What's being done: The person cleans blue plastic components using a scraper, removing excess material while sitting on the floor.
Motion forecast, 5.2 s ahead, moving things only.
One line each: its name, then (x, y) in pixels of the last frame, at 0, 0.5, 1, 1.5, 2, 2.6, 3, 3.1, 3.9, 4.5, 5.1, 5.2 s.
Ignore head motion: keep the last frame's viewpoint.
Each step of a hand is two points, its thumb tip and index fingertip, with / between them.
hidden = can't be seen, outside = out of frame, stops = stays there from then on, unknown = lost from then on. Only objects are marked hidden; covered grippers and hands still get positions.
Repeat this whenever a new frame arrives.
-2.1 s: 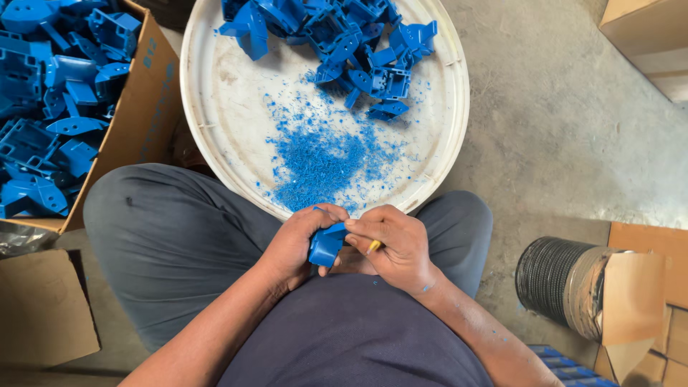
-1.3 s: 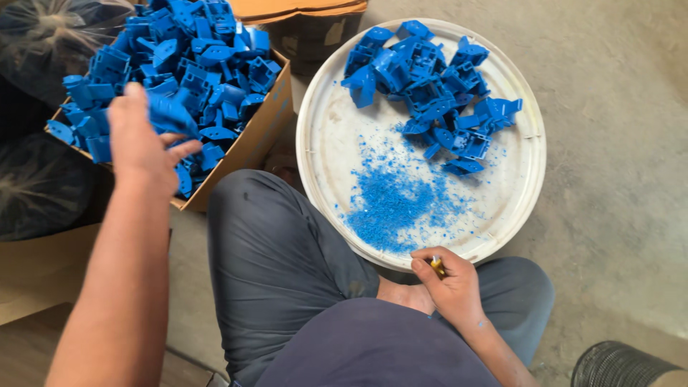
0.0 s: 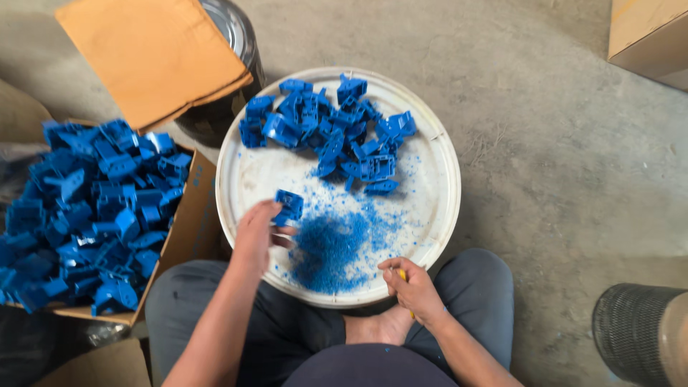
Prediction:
blue plastic component: (287, 207) (314, 265) (312, 287) (318, 290) (321, 291) (321, 293) (320, 293) (319, 292) (320, 287) (326, 285) stops
yellow-handled scraper: (403, 278) (352, 256) (342, 278) (348, 278) (351, 281) (350, 285) (348, 290) (348, 290) (351, 300) (358, 274) (354, 280) (354, 282)
left hand: (276, 202)/(284, 199) (310, 263)/(322, 245) (318, 254)/(326, 264) (324, 254)/(331, 262) (328, 257)/(332, 266) (328, 259)/(330, 269) (328, 259)/(329, 269) (327, 259)/(329, 269) (325, 254)/(325, 261) (320, 256)/(323, 272) (325, 261)/(322, 277) (325, 260)/(322, 278)
right hand: (385, 272)/(379, 268) (331, 260)/(333, 251) (344, 276)/(337, 270) (327, 321)/(340, 276) (327, 323)/(347, 282) (327, 325)/(351, 288) (324, 322)/(354, 297) (323, 321)/(354, 298) (326, 311)/(353, 304) (336, 299)/(353, 279) (326, 304)/(352, 282) (327, 303)/(353, 284)

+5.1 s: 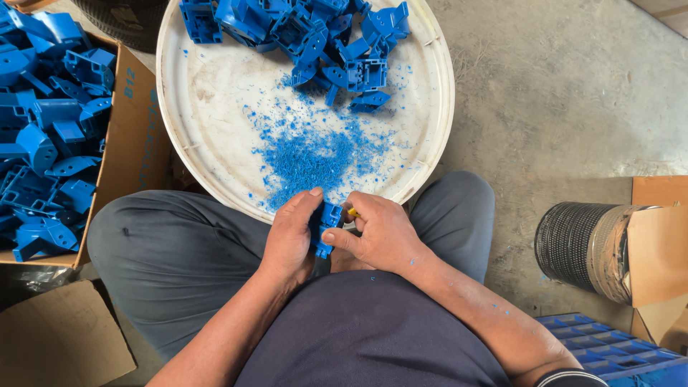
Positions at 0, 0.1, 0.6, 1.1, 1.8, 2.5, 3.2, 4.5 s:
blue plastic component: (327, 228) (327, 228) (327, 231) (328, 221) (326, 213) (328, 211) (323, 219) (324, 212)
yellow-handled scraper: (353, 213) (353, 215) (351, 219) (353, 229) (346, 215) (345, 223) (351, 211) (348, 226)
left hand: (317, 191)/(314, 211) (317, 191)/(315, 212) (319, 193)/(318, 215) (312, 190)/(310, 220) (308, 189)/(311, 217) (311, 188)/(312, 215) (303, 187)/(308, 214) (322, 210)/(316, 214)
right hand: (323, 242)/(348, 215) (324, 241)/(348, 216) (322, 240)/(352, 225) (327, 235)/(353, 239) (322, 233)/(348, 218) (323, 232)/(350, 227) (325, 232)/(349, 215) (323, 232)/(351, 232)

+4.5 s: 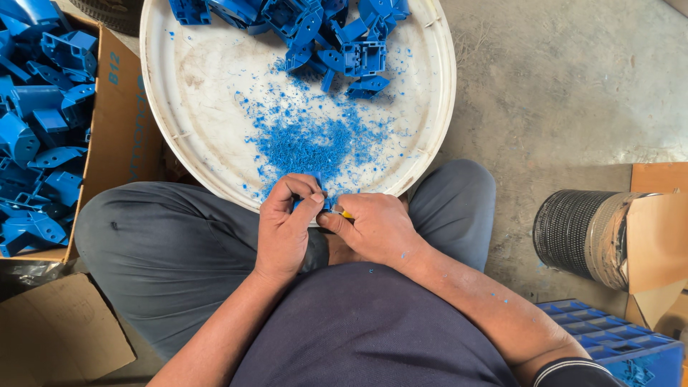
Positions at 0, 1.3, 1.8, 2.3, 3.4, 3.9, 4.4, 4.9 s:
blue plastic component: (320, 200) (316, 215) (316, 213) (314, 210) (312, 208) (309, 199) stops
left hand: (319, 198)/(312, 202) (314, 180)/(314, 202) (312, 179)/(314, 201) (306, 174)/(309, 196) (302, 167)/(306, 190) (282, 162)/(291, 180) (283, 175)/(291, 183) (281, 175)/(291, 182)
right hand: (320, 220)/(349, 220) (313, 258)/(341, 210) (312, 249)/(342, 216) (311, 244)/(337, 206) (307, 247)/(344, 217) (310, 229)/(347, 222) (316, 220)/(343, 214) (319, 220)/(349, 223)

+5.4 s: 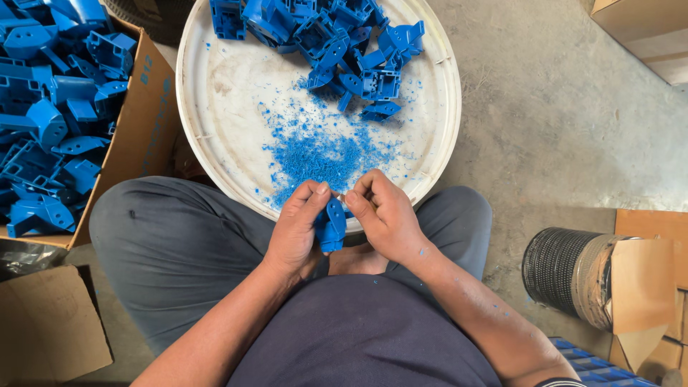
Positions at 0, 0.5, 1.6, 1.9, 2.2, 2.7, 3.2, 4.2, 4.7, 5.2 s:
blue plastic component: (331, 225) (327, 222) (327, 208) (328, 207) (327, 209) (331, 219) (331, 221) (326, 229) stops
yellow-handled scraper: (347, 198) (369, 225) (352, 212) (351, 216) (359, 211) (375, 213) (378, 217) (353, 219) (347, 222) (347, 223)
left hand: (323, 185)/(331, 200) (318, 184)/(320, 200) (320, 179)/(317, 192) (326, 180)/(318, 195) (325, 180)/(318, 198) (338, 189)/(326, 204) (336, 187)/(327, 200) (326, 187)/(326, 194) (332, 189)/(330, 195) (332, 190)/(330, 196)
right hand: (349, 197)/(359, 198) (345, 220)/(356, 220) (330, 235)/(349, 212) (329, 233)/(350, 217) (331, 237)/(350, 214) (328, 251)/(350, 220) (331, 254)/(357, 234) (326, 261)/(341, 217) (321, 262)/(343, 223) (320, 260)/(345, 224)

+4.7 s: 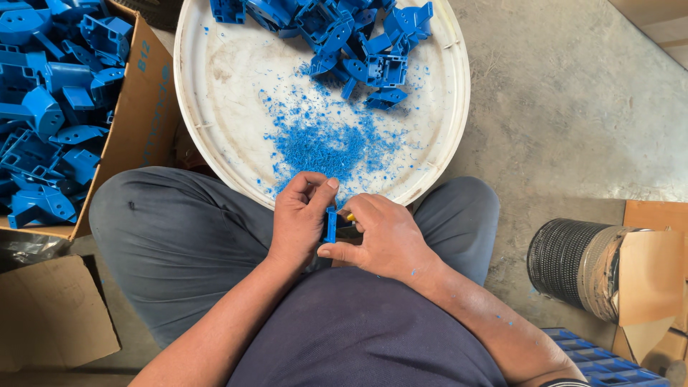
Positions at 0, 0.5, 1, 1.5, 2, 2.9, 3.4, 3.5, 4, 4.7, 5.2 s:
yellow-handled scraper: (350, 217) (350, 218) (351, 222) (352, 219) (350, 224) (349, 231) (359, 220) (367, 217) (365, 208) (359, 210) (355, 216)
left hand: (335, 182)/(333, 188) (336, 183)/(333, 189) (338, 183)/(335, 190) (337, 183)/(335, 190) (336, 181)/(335, 188) (333, 178)/(329, 185) (329, 178)/(327, 179) (326, 182)/(329, 184) (328, 184)/(330, 205) (327, 184)/(330, 204) (329, 185)/(329, 209)
right hand: (323, 257)/(347, 217) (323, 256)/(348, 219) (323, 253)/(354, 226) (322, 252)/(352, 223) (320, 248)/(357, 231) (321, 245)/(354, 236) (335, 230)/(357, 228) (344, 222)/(358, 224) (332, 237)/(358, 209) (328, 248)/(358, 211) (325, 248)/(362, 222)

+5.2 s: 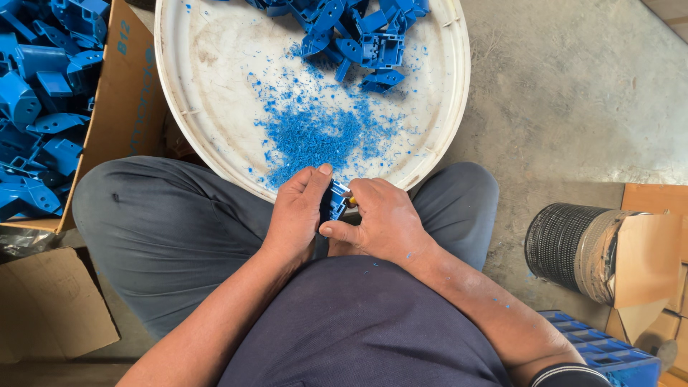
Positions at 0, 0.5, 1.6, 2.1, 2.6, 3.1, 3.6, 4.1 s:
yellow-handled scraper: (353, 200) (356, 206) (359, 201) (357, 209) (339, 202) (342, 203) (377, 195) (346, 194)
left hand: (326, 168)/(325, 193) (331, 169)/(327, 196) (332, 185)/(331, 191) (333, 179)/(330, 187) (319, 163)/(317, 187) (324, 164)/(320, 187) stops
right hand: (322, 233)/(359, 206) (330, 214)/(359, 216) (332, 208)/(360, 210) (335, 210)/(361, 215) (344, 205)/(339, 200) (339, 208)/(338, 203) (338, 211)/(339, 189) (346, 194)/(341, 188)

